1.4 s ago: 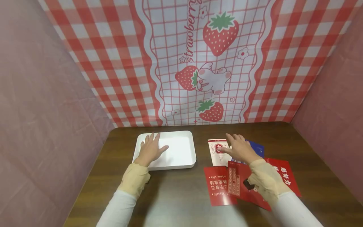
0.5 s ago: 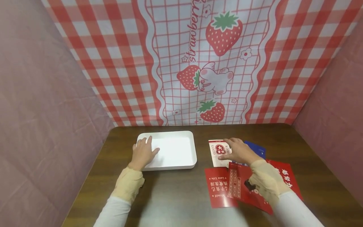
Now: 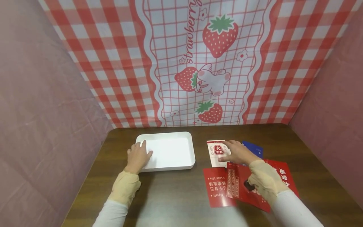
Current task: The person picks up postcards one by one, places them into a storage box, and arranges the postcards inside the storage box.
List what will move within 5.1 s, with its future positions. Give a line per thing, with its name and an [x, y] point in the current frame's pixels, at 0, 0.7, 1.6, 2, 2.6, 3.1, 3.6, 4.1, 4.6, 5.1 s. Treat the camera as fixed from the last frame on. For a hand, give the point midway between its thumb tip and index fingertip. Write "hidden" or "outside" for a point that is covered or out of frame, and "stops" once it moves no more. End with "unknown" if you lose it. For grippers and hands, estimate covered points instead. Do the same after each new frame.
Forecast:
left hand: [152, 146] [141, 151] [136, 152] stops

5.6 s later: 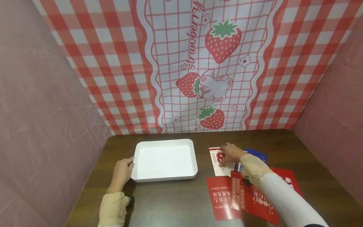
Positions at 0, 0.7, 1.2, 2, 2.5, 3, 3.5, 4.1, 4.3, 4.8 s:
cream GOOD LUCK postcard with red emblem: [221, 161] [222, 161] [222, 161] [224, 161] [220, 157] [219, 154] [219, 153] [216, 147] [214, 145] [210, 146]
right hand: [223, 157] [223, 155] [223, 154] [229, 148] [231, 145] [234, 144] [232, 143] [231, 141] [230, 140] [227, 141]

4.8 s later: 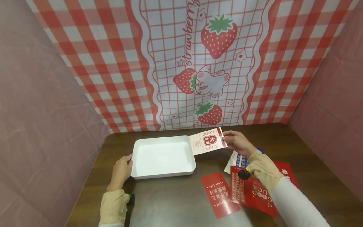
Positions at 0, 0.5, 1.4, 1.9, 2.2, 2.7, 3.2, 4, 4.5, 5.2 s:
cream GOOD LUCK postcard with red emblem: [208, 141] [202, 140] [193, 142] [188, 143] [186, 144] [182, 147] [177, 153] [171, 158] [168, 162] [167, 161]
right hand: [224, 136] [220, 137] [210, 138] [205, 140] [203, 141] [199, 143] [192, 147] [188, 152] [183, 154] [184, 156]

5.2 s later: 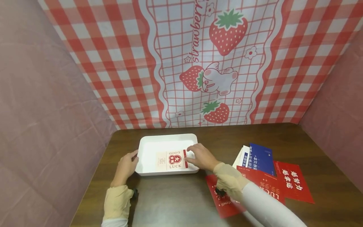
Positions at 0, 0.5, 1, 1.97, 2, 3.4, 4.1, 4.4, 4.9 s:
right hand: [190, 155] [195, 153] [203, 152] [216, 146] [216, 146] [231, 146] [238, 145] [239, 145] [246, 145]

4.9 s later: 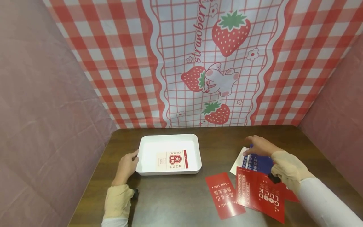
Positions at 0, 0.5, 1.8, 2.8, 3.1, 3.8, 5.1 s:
blue postcard with white text: [260, 161] [260, 161] [261, 161] [261, 161] [261, 162] [261, 160] [249, 155]
right hand: [246, 147] [253, 148] [258, 153] [261, 154] [262, 153] [265, 149] [263, 145]

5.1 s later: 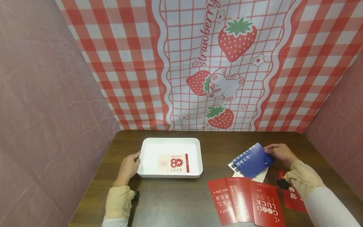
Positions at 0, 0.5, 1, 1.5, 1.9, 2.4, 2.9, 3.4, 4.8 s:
blue postcard with white text: [253, 161] [254, 160] [255, 157] [249, 148] [246, 147] [242, 145] [239, 142] [235, 139] [214, 140]
right hand: [266, 150] [266, 151] [267, 149] [264, 143] [262, 142] [258, 142] [257, 141] [254, 138] [234, 139]

